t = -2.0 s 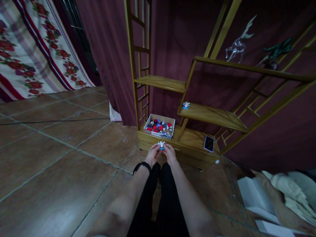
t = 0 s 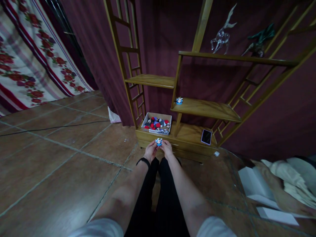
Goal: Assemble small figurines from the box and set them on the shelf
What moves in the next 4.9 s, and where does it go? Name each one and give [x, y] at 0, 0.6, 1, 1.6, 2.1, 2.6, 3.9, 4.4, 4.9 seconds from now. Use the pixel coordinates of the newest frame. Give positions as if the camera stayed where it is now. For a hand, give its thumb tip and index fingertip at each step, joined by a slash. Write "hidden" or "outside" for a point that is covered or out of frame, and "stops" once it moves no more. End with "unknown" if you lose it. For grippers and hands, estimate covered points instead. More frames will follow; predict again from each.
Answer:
cartoon figurine on blue base: [159, 142] [159, 142] [158, 140] [159, 140] [164, 142] [168, 142] [160, 139] [163, 140] [183, 105]
left hand: [158, 143]/[157, 141] [158, 143]/[156, 141] [157, 143]/[155, 139] [160, 144]/[159, 141] [161, 146]/[162, 138] [160, 145]/[165, 139] [159, 143]/[158, 140] [161, 143]/[160, 140] [159, 141]/[158, 137]
right hand: [161, 141]/[162, 141] [161, 141]/[162, 141] [161, 142]/[161, 140] [160, 142]/[161, 140] [162, 145]/[163, 140] [164, 144]/[166, 139] [162, 141]/[162, 139] [161, 142]/[163, 140] [182, 106]/[183, 104]

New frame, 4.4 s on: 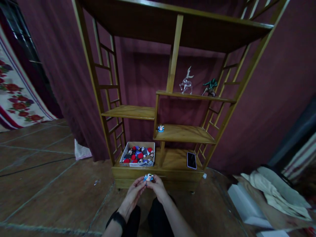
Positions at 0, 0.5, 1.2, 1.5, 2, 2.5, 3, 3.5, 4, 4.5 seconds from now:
cartoon figurine on blue base: [149, 178] [166, 134] [161, 134] stops
left hand: [146, 183]/[145, 178] [144, 180]/[142, 175] [143, 179]/[142, 176] stops
right hand: [146, 182]/[148, 178] [165, 136]/[166, 134] [160, 136]/[160, 135] [160, 136]/[161, 135] [163, 130]/[163, 126] [160, 130]/[160, 127] [161, 136]/[160, 131] stops

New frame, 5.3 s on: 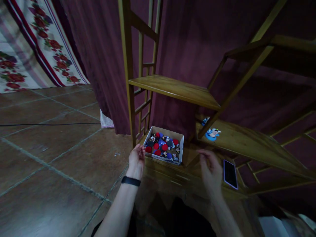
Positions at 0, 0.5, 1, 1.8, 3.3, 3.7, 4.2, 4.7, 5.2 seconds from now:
left hand: [142, 148]/[140, 145] [140, 145]/[138, 141] [135, 145]/[133, 140] [139, 144]/[137, 139] [151, 145]/[151, 142] [149, 144]/[149, 141] [148, 144]/[149, 141] [148, 143]/[148, 141] [145, 143]/[145, 140]
right hand: [202, 155]/[198, 150] [157, 151]/[153, 148] [167, 147]/[164, 146] [162, 144]/[163, 145] [175, 147]/[172, 143] [152, 153]/[151, 150] [174, 149]/[171, 149] [167, 148]/[163, 146] [165, 152]/[159, 151]

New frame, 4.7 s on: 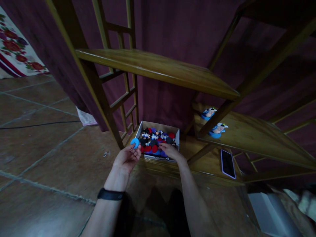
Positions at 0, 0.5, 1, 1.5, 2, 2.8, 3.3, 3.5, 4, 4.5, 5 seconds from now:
round blue base disc: [134, 144] [130, 144] [130, 143] [128, 141] [124, 141] [120, 140] [124, 140] [127, 140] [141, 145] [153, 150] [157, 151]
left hand: [136, 146]/[135, 143] [132, 146]/[131, 143] [131, 145]/[131, 141] [129, 144]/[129, 141] [124, 143]/[124, 140] [121, 143]/[121, 139] [125, 143]/[125, 139] [128, 143]/[128, 139] [143, 148]/[141, 146] [155, 152]/[154, 151] [160, 152]/[159, 151]
right hand: [161, 147]/[157, 144] [158, 152]/[152, 151] [170, 143]/[166, 138] [159, 154]/[157, 150] [142, 144]/[141, 138] [137, 152]/[137, 146] [151, 143]/[152, 139] unknown

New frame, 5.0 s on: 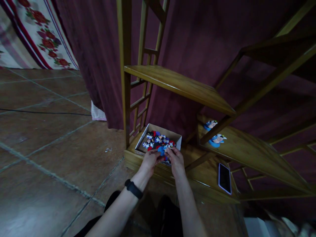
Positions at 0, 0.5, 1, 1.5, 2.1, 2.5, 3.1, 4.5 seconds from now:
small cartoon figure piece: [166, 150] [166, 150] [166, 149] [162, 151] stops
left hand: [163, 153]/[163, 151] [164, 151]/[163, 153] [162, 151]/[162, 153] [159, 152]/[158, 153] [157, 150]/[157, 154] [159, 150]/[159, 149] [162, 151]/[159, 150] [160, 148]/[159, 148]
right hand: [168, 148]/[169, 148] [167, 147]/[168, 147] [166, 148]/[168, 147] [162, 152]/[163, 149] [160, 150]/[162, 148] [164, 149]/[163, 148] stops

